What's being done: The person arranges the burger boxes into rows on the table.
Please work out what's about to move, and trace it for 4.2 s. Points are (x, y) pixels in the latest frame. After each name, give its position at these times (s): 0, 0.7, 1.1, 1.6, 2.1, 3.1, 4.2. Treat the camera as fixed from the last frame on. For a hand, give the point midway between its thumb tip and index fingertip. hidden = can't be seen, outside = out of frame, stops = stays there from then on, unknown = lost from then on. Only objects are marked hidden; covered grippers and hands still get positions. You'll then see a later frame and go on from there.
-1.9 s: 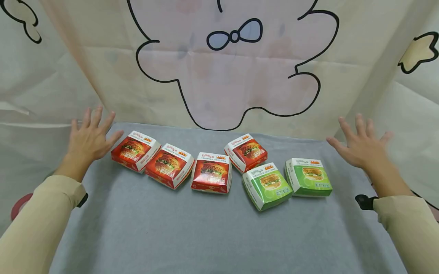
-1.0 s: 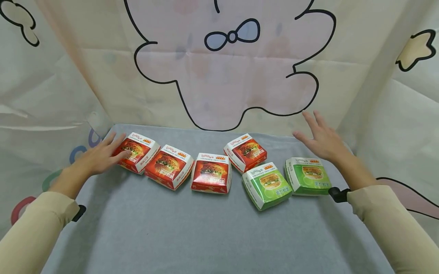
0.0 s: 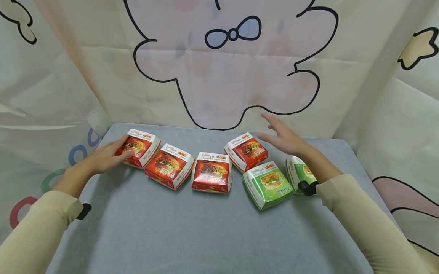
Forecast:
red and white burger box: (139, 148) (147, 139) (153, 136) (157, 135) (161, 134) (168, 131) (171, 131)
left hand: (132, 143) (140, 133) (146, 132) (149, 129) (152, 128) (159, 127) (162, 126)
right hand: (263, 124) (240, 124) (227, 125) (212, 126) (207, 127) (190, 129) (183, 132)

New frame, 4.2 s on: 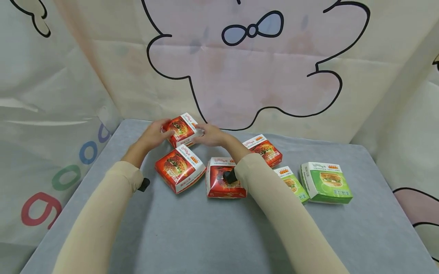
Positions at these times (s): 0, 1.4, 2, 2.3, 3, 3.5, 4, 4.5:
red and white burger box: (182, 130) (186, 131) (187, 131) (187, 130) (189, 130) (189, 130) (191, 130) (193, 131)
left hand: (173, 125) (178, 130) (179, 130) (179, 130) (183, 130) stops
right hand: (195, 132) (196, 131) (198, 134) (198, 135) (202, 129) (203, 131) (203, 134) (207, 135)

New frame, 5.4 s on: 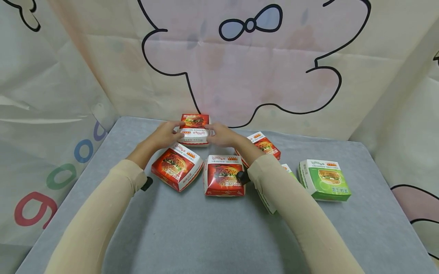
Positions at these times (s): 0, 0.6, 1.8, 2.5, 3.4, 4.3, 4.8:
left hand: (186, 128) (191, 129) (194, 129) (181, 131) (175, 155) (182, 156) (179, 159)
right hand: (208, 132) (212, 133) (214, 133) (211, 137) (198, 161) (200, 165) (202, 166)

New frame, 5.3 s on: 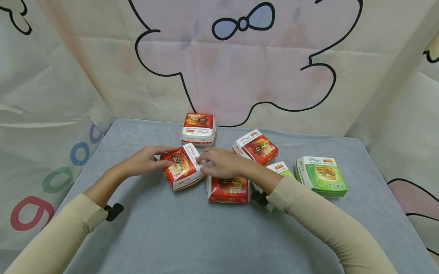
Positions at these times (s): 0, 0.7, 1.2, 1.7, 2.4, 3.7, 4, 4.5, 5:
red and white burger box: (229, 182) (229, 183) (229, 183) (229, 183) (229, 183) (233, 186) (234, 188) stops
right hand: (201, 167) (201, 167) (197, 154) (194, 159) (197, 161) (194, 156) (194, 154) (196, 156) (201, 159)

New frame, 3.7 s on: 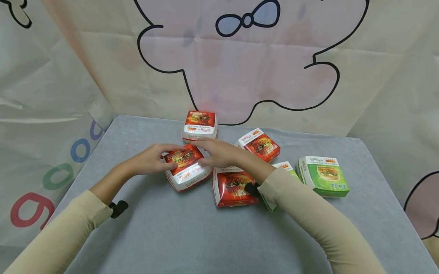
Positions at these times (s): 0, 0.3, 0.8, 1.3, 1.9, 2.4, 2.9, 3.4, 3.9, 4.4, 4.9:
left hand: (184, 159) (186, 159) (183, 156) (185, 155) (188, 155) (186, 154) (186, 153) (185, 153) (191, 147) (227, 182) (236, 195)
right hand: (196, 154) (195, 152) (198, 155) (203, 157) stops

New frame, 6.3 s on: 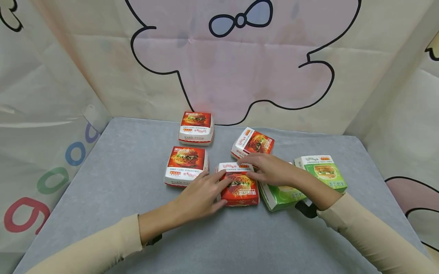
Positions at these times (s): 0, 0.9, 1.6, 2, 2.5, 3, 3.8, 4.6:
red and white burger box: (238, 184) (240, 181) (242, 181) (242, 180) (242, 180) (243, 179) (243, 178) (241, 175)
green and white burger box: (282, 186) (286, 188) (291, 192) (293, 193) (292, 194) (294, 196) stops
left hand: (233, 192) (233, 184) (239, 186) (243, 186) (242, 187) (242, 186) (239, 184) (232, 179)
right hand: (244, 171) (250, 171) (253, 174) (254, 177) (250, 172) (244, 162) (247, 165) (249, 163)

